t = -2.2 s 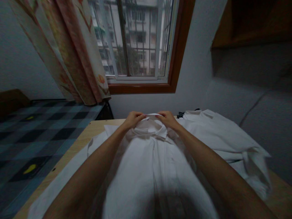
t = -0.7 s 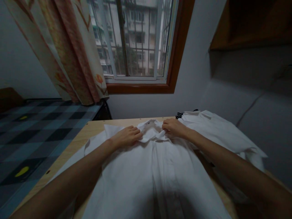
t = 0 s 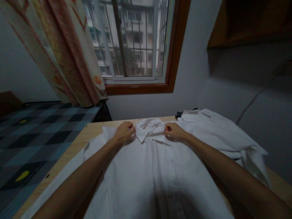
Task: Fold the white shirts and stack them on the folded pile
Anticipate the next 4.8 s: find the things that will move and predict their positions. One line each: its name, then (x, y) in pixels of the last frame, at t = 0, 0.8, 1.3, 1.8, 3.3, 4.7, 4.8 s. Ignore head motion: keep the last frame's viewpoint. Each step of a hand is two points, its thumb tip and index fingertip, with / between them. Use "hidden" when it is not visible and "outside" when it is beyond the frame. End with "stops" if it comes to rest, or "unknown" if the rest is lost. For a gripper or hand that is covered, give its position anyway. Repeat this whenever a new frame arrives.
white long-sleeved button-up shirt: (155, 186) (156, 182) (154, 180) (154, 181) stops
left hand: (134, 127)/(132, 130) (135, 117)/(136, 117) (134, 112)/(134, 108) (135, 110)/(135, 119) (150, 121)/(152, 116) (145, 132)/(140, 121) (136, 123)/(131, 118)
right hand: (166, 130)/(168, 130) (161, 117)/(162, 120) (162, 121)/(153, 116) (159, 124)/(163, 125) (156, 123)/(154, 124) (154, 127)/(158, 124) (154, 119)/(159, 122)

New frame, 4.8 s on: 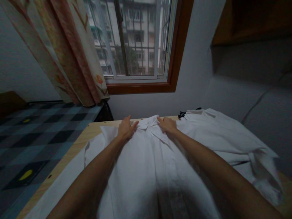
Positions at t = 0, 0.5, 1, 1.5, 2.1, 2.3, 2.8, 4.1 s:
white long-sleeved button-up shirt: (155, 181) (153, 179) (153, 176) (154, 176) (154, 172) (155, 171) (154, 170) (154, 210)
left hand: (138, 122)/(133, 118) (133, 128)/(125, 130) (143, 128)/(143, 127) (151, 120)/(149, 121) (160, 116)/(159, 122) (162, 122)/(161, 122) (146, 120)/(145, 117) unknown
right hand: (157, 119)/(162, 121) (158, 118)/(159, 118) (159, 120)/(158, 120) (165, 122)/(166, 120) (169, 124)/(167, 123) (165, 120)/(165, 118) (159, 119)/(161, 117) (181, 182)/(176, 167)

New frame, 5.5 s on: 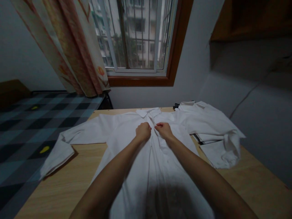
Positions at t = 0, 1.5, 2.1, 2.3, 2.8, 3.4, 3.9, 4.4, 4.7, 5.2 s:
white long-sleeved button-up shirt: (151, 163) (153, 162) (153, 162) (153, 162) (154, 165) (154, 172) (155, 169) stops
left hand: (150, 128)/(149, 128) (150, 130)/(151, 132) (150, 129)/(151, 131) (150, 130)/(151, 131) (148, 125)/(149, 125) (151, 143)/(150, 141) (151, 140)/(151, 142) (153, 140)/(152, 142) stops
right hand: (155, 127)/(155, 127) (152, 130)/(151, 131) (152, 130)/(152, 131) (151, 129)/(152, 131) (159, 149)/(159, 143) (156, 144)/(156, 142) (154, 139)/(154, 138) (156, 139)/(155, 138) (156, 139)/(155, 138) (156, 139)/(155, 141)

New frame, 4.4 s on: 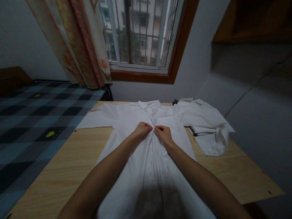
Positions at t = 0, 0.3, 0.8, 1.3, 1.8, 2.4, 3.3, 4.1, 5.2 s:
white long-sleeved button-up shirt: (152, 153) (153, 153) (153, 153) (152, 153) (153, 153) (153, 153) (153, 153) (151, 149) (155, 144)
left hand: (152, 129)/(151, 131) (152, 129)/(152, 131) (153, 130)/(152, 131) (153, 127)/(152, 130) (155, 129)/(152, 129) (155, 128)/(152, 128) (152, 130)/(151, 126) (148, 126)/(146, 119) (150, 157)/(144, 157)
right hand: (155, 129)/(154, 128) (155, 128)/(154, 127) (155, 128)/(154, 130) (154, 129)/(152, 129) (155, 129)/(157, 128) (154, 130)/(152, 129) (156, 128)/(155, 129) (162, 130)/(162, 123) (189, 165)/(183, 152)

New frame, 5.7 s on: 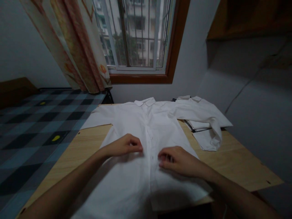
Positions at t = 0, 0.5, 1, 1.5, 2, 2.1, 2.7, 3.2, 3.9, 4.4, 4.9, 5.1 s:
left hand: (144, 151)/(143, 155) (145, 145)/(144, 145) (148, 141)/(147, 143) (149, 140)/(148, 143) (149, 141)/(148, 144) (149, 140)/(148, 144) (150, 141)/(150, 142) (152, 138)/(150, 142) (149, 140)/(148, 143) (147, 136)/(146, 136) (144, 156)/(146, 160) (147, 160)/(148, 159)
right hand: (159, 166)/(157, 161) (153, 145)/(155, 141) (154, 140)/(153, 141) (154, 142)/(151, 140) (154, 142)/(151, 142) (154, 139)/(152, 144) (152, 140)/(151, 142) (152, 141)/(150, 143) (152, 139)/(152, 142) (159, 161)/(157, 147) (150, 160)/(152, 153) (157, 159)/(156, 159)

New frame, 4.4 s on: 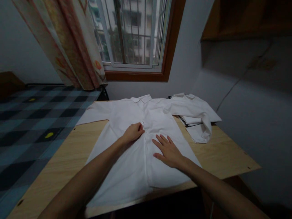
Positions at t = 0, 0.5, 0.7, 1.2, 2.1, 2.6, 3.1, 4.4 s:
left hand: (143, 131)/(142, 132) (140, 149)/(142, 153) (143, 153)/(144, 152) (146, 153)/(146, 154) (146, 153)/(146, 156) (146, 153)/(147, 155) (146, 155)/(145, 157) (148, 165)/(152, 148)
right hand: (155, 154)/(153, 141) (146, 153)/(148, 147) (153, 152)/(152, 152) (153, 152)/(151, 152) (152, 156)/(148, 153) (150, 152)/(150, 155) (148, 157)/(149, 161) (161, 147)/(159, 139)

